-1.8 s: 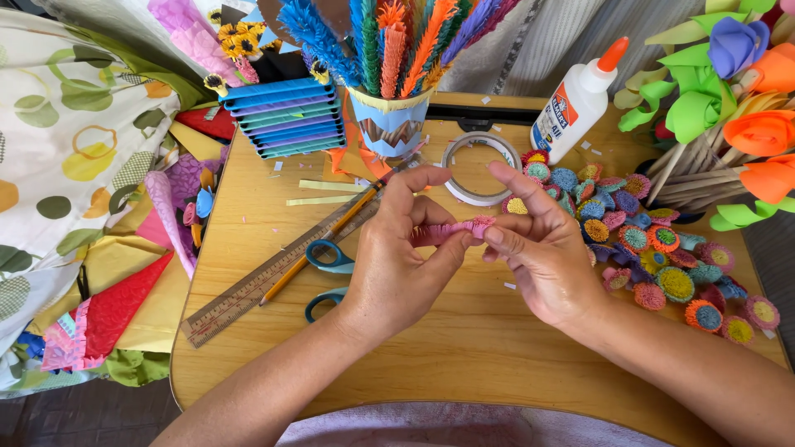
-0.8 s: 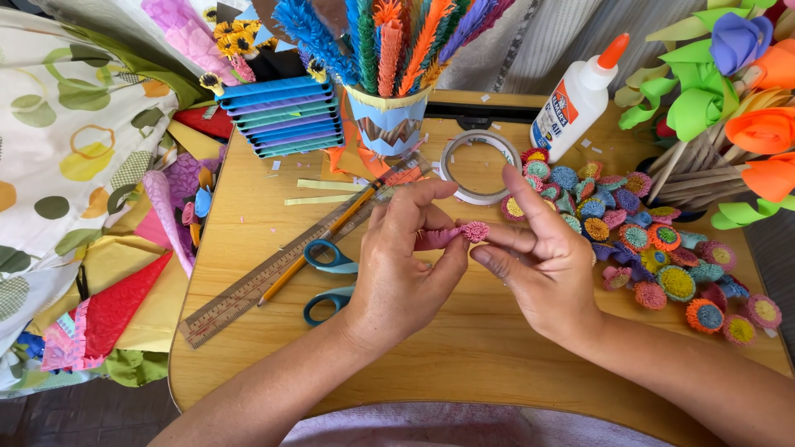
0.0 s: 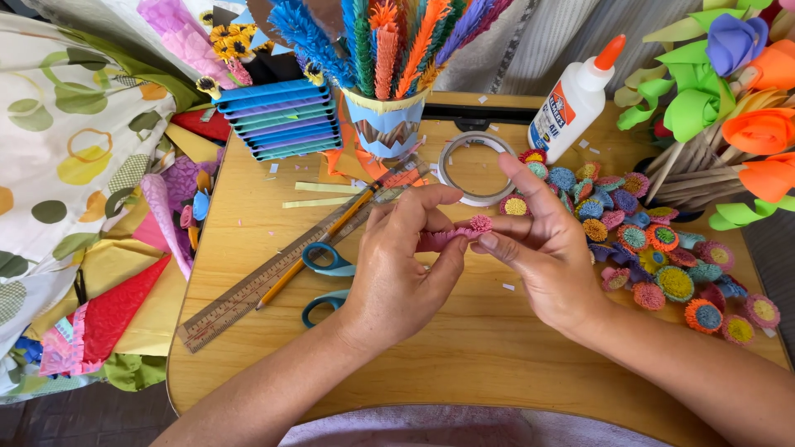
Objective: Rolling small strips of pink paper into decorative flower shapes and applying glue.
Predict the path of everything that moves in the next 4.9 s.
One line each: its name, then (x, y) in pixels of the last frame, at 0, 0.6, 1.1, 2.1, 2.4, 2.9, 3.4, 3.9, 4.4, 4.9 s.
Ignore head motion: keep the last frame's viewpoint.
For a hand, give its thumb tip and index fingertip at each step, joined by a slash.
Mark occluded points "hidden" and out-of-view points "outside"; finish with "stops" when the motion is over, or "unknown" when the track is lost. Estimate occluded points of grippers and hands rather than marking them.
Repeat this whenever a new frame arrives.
pink fringed paper strip: (465, 230) (471, 235) (467, 247) (461, 237) (454, 235) (450, 236) (450, 237) (454, 237) (456, 242) (472, 245)
left hand: (461, 241)/(456, 202) (476, 243)/(476, 216) (468, 235)/(463, 237) (472, 244)/(452, 190) (466, 241)/(451, 187) (456, 243)/(448, 187) (459, 242)/(449, 190) (461, 238)/(445, 196) (468, 246)/(454, 200) (474, 253)/(471, 202)
right hand: (487, 237)/(504, 159) (486, 240)/(493, 164) (478, 250)/(470, 185) (483, 242)/(482, 207) (480, 241)/(473, 225) (467, 249)/(468, 226) (467, 245)/(468, 226) (472, 243)/(474, 224) (480, 252)/(479, 233) (482, 262)/(483, 236)

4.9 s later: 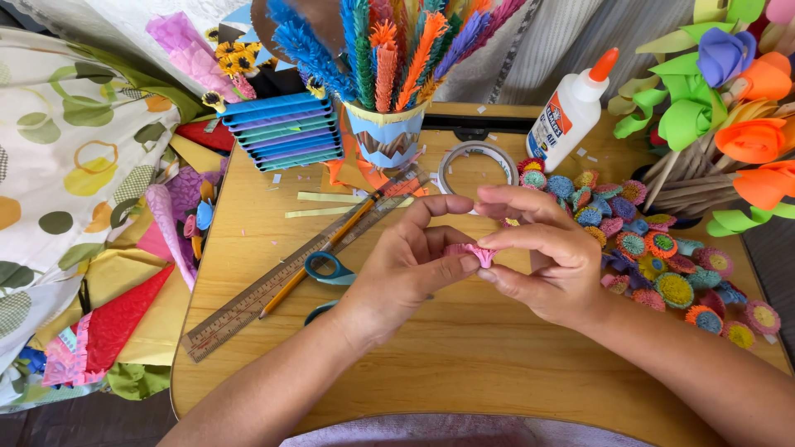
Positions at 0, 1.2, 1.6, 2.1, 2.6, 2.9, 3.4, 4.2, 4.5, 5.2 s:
pink fringed paper strip: (472, 252) (459, 248) (456, 252) (459, 257) (475, 260) (475, 259) (466, 257) (455, 248) (455, 250) (468, 260)
left hand: (474, 260)/(471, 210) (472, 255)/(452, 198) (463, 256)/(452, 197) (469, 262)/(453, 202) (479, 273)/(469, 205) (480, 270)/(472, 208) (477, 269)/(465, 207) (471, 255)/(446, 187) (472, 256)/(449, 191) (479, 272)/(467, 202)
right hand: (482, 269)/(483, 244) (481, 250)/(481, 233) (478, 251)/(480, 237) (481, 265)/(482, 248) (492, 283)/(489, 253) (490, 280)/(489, 255) (487, 276)/(482, 252) (478, 257)/(476, 237) (480, 262)/(480, 240) (489, 276)/(485, 252)

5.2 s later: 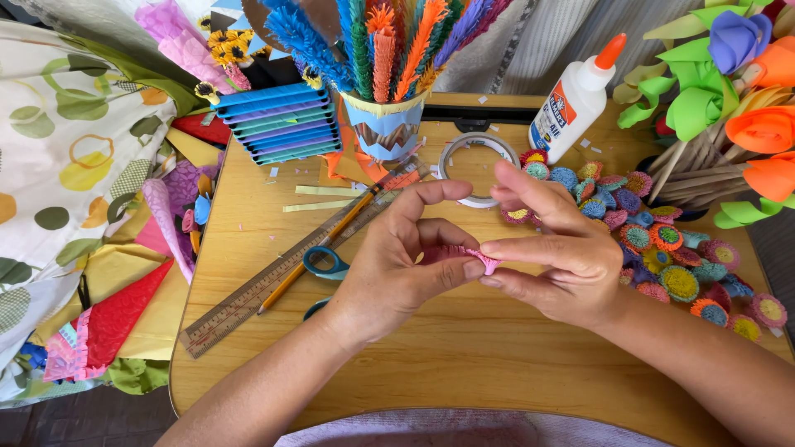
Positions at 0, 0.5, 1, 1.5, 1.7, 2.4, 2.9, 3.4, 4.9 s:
pink fringed paper strip: (470, 255) (464, 249) (454, 250) (460, 245) (462, 249) (473, 260) (469, 261) (464, 253) (478, 261)
left hand: (481, 268)/(468, 196) (475, 260)/(459, 197) (471, 260)/(453, 203) (471, 253)/(449, 194) (475, 257)/(451, 199) (483, 276)/(467, 210) (479, 280)/(472, 206) (486, 272)/(475, 213) (483, 275)/(490, 261)
right hand: (491, 271)/(487, 247) (483, 263)/(485, 240) (479, 249)/(486, 237) (479, 250)/(484, 231) (481, 259)/(486, 238) (492, 278)/(490, 254) (483, 283)/(486, 259) (485, 250)/(483, 238) (491, 276)/(489, 250)

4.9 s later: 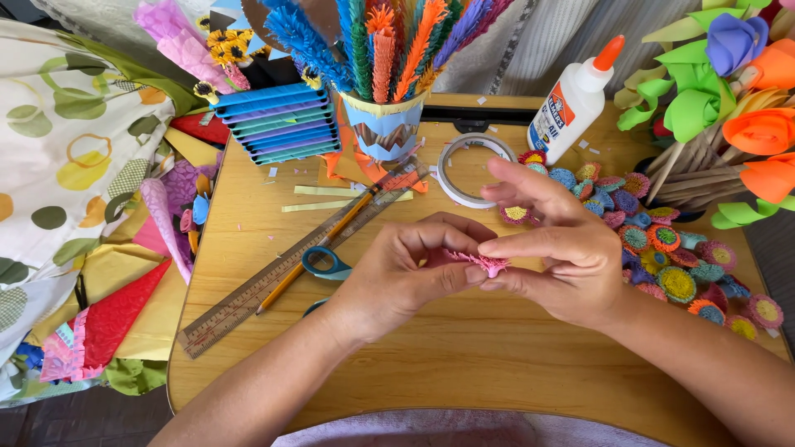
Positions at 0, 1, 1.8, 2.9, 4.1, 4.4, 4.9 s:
pink fringed paper strip: (477, 261) (462, 237) (468, 248) (452, 244) (464, 251) stops
left hand: (482, 275)/(488, 261) (477, 247)/(472, 238) (479, 254)/(476, 255) (475, 248)/(458, 234) (480, 262)/(468, 258) (483, 270)/(483, 264) (477, 273)/(462, 228)
right hand: (489, 276)/(487, 250) (483, 240)/(487, 222) (486, 258)/(490, 235) (476, 250)/(484, 230) (487, 261)/(490, 240) (491, 274)/(489, 249) (486, 276)/(487, 253)

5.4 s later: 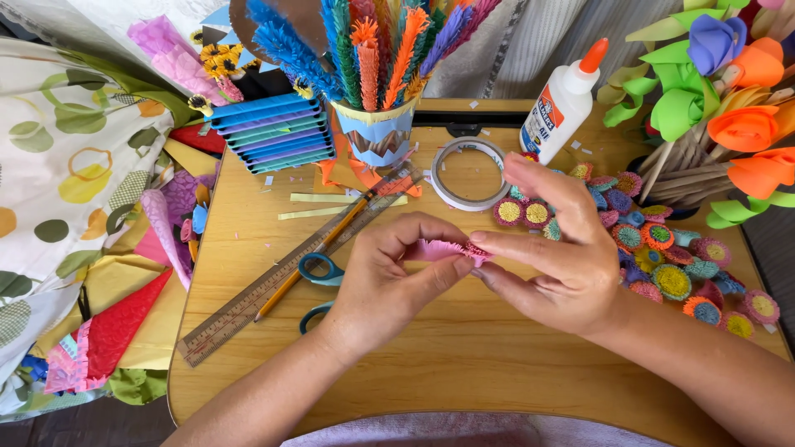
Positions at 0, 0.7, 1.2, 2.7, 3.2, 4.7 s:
pink fringed paper strip: (451, 250) (457, 259) (472, 265) (453, 253) stops
left hand: (473, 263)/(469, 248) (472, 264)/(466, 265) (482, 280)/(486, 265) (471, 258)/(469, 253) (476, 267)/(471, 265) (471, 257)/(469, 256)
right hand: (478, 258)/(477, 238) (480, 266)/(478, 246) (486, 282)/(486, 256) (481, 259)/(481, 232) (487, 270)/(481, 246) (481, 260)/(482, 239)

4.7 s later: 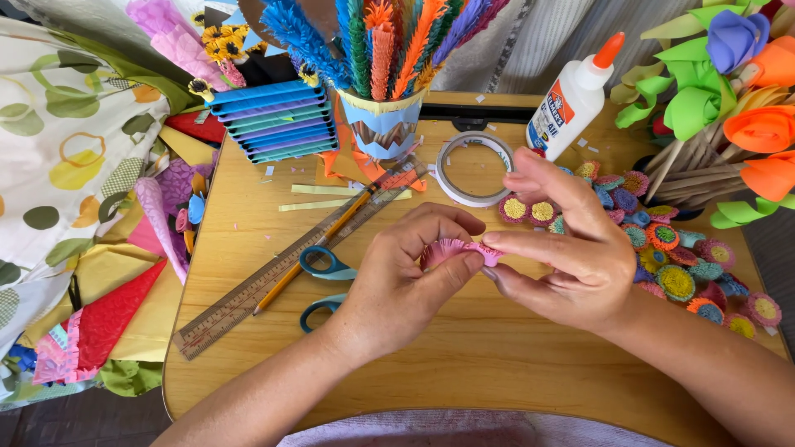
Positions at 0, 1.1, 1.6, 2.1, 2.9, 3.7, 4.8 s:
left hand: (481, 254)/(478, 252) (488, 268)/(493, 266) (483, 259)/(483, 246) (481, 261)/(481, 256) (483, 259)/(488, 250) (479, 254)/(477, 249) (476, 252)/(480, 243)
right hand: (489, 257)/(492, 236) (492, 279)/(493, 247) (488, 250)/(484, 237) (483, 263)/(485, 243) (482, 257)/(485, 234) (487, 256)/(486, 233) (479, 255)/(481, 228)

